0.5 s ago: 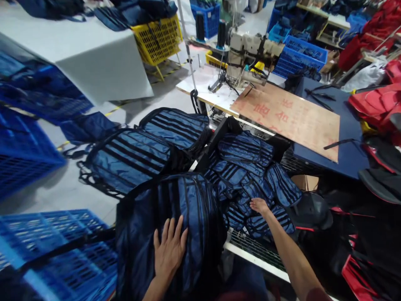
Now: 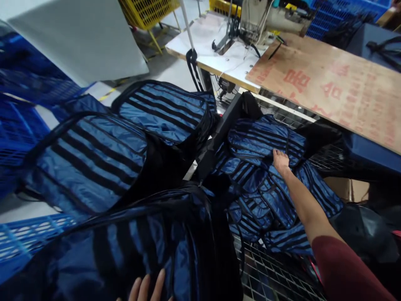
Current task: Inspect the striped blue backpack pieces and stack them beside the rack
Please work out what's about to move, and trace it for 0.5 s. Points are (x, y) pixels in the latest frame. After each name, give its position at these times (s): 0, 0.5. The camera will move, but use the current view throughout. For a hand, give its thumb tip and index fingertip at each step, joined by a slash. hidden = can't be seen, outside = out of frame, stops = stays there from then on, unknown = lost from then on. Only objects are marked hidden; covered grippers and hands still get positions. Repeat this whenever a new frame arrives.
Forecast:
striped blue backpack panel: (263, 140) (272, 143)
right hand: (276, 159)/(273, 150) (301, 156)/(300, 155)

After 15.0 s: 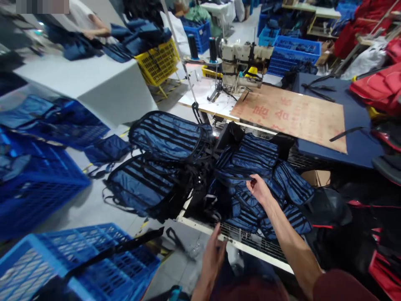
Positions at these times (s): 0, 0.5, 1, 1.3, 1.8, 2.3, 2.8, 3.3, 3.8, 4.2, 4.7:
striped blue backpack panel: (233, 177) (240, 232) (244, 251) (227, 260) (240, 259) (293, 228) (246, 249) (250, 272) outside outside outside
left hand: (226, 239)/(219, 224) (230, 242)/(219, 239) (235, 256)/(230, 249) (254, 272)/(254, 257) (250, 271)/(251, 276) outside (196, 253)/(215, 234) outside/(253, 300) outside outside outside
right hand: (249, 175)/(252, 177) (273, 220)/(277, 216) unknown

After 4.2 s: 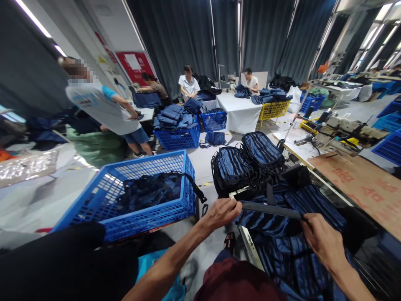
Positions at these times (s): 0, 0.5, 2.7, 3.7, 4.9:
striped blue backpack panel: (271, 214) (266, 232) (289, 227) (253, 182) (230, 160)
left hand: (235, 204)/(241, 205) (262, 225)/(265, 218) (241, 206)/(236, 208) (234, 189)/(234, 188) (218, 175)/(209, 170)
right hand: (303, 223)/(302, 222) (278, 232)/(271, 218) (326, 229)/(333, 242) (271, 173)/(273, 182) (281, 211)/(280, 214)

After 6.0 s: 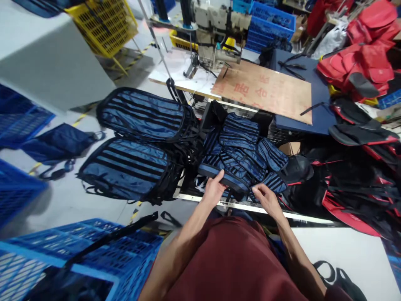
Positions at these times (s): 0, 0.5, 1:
striped blue backpack panel: (224, 180) (210, 177) (221, 176)
left hand: (225, 171)/(224, 174) (194, 156)/(195, 160) (247, 214)/(248, 200)
right hand: (253, 190)/(251, 192) (237, 187)/(232, 183) (238, 184)/(232, 177)

